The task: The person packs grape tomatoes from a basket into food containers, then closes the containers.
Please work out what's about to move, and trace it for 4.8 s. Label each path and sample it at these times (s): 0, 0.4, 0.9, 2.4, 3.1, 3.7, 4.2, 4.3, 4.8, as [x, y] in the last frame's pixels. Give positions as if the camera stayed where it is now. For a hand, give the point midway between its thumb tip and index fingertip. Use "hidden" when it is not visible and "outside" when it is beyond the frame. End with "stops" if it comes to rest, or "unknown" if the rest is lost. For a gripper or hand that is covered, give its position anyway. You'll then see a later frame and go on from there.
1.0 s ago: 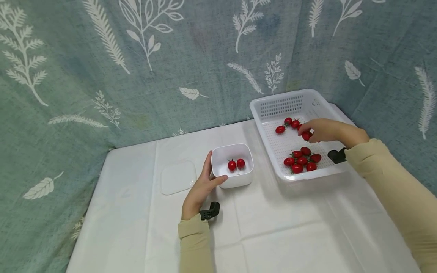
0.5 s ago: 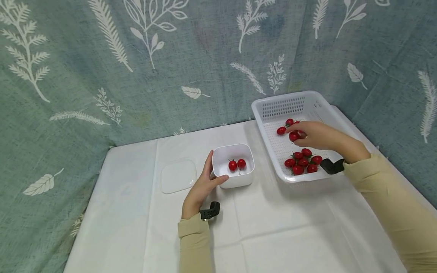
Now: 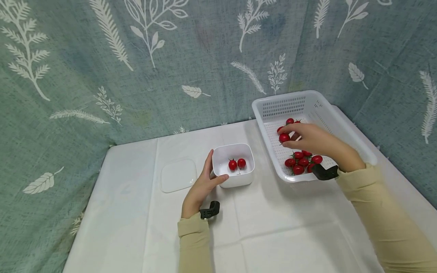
red grape tomato: [284, 138] [275, 141] [261, 142] [237, 150] [233, 155] [223, 165] stops
right hand: [272, 140] [264, 143] [250, 141] [227, 149] [223, 154] [225, 153] [226, 151] [227, 151] [223, 166]

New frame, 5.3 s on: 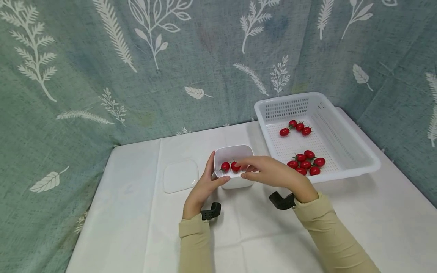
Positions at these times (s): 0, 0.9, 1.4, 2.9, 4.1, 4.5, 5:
red grape tomato: [284, 132] [284, 132] [284, 132] [283, 137] [263, 140] [254, 141] [246, 149]
right hand: [231, 172] [262, 137] [276, 133] [273, 141] [251, 141] [242, 142] [237, 148]

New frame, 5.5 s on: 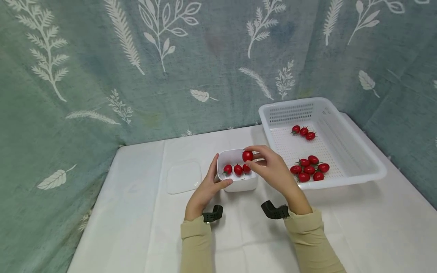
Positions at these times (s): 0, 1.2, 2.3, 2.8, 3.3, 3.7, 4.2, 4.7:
red grape tomato: [248, 156] [237, 168] [226, 178] stops
right hand: [237, 156] [229, 167] [237, 163] [254, 152] [268, 139] [278, 129] [288, 130] [299, 134]

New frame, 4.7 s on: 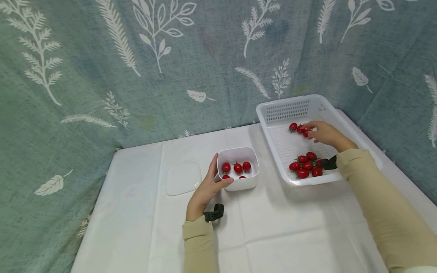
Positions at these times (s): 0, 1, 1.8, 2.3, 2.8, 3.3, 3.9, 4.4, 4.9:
red grape tomato: [307, 133] [309, 134] [308, 131] [303, 127] [294, 124] [281, 129] [261, 138] [248, 151] [240, 159]
right hand: [296, 131] [297, 136] [295, 136] [291, 130] [280, 127] [268, 131] [249, 141] [237, 151] [229, 160]

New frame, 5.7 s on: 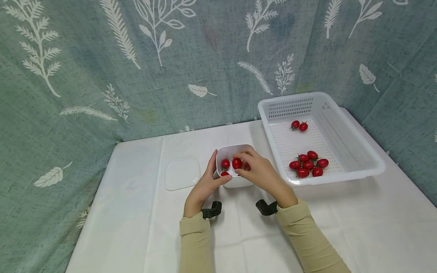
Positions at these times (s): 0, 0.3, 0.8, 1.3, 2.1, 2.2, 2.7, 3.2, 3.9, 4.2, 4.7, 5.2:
red grape tomato: [237, 163] [236, 175] stops
right hand: [226, 163] [226, 164] [226, 161] [233, 163] [256, 148] [258, 144] [271, 130] [285, 127] [294, 126] [293, 128] [295, 135] [293, 134]

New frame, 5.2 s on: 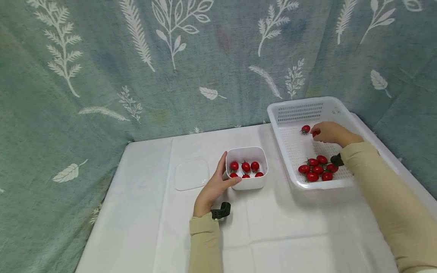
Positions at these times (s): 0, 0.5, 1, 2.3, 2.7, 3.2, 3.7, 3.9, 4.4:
red grape tomato: [316, 133] [321, 130] [313, 132] [289, 141] [281, 144] [274, 146] [269, 156] [269, 158] [268, 160]
right hand: [303, 137] [306, 132] [298, 135] [272, 140] [264, 145] [259, 149] [251, 159] [251, 161] [251, 163]

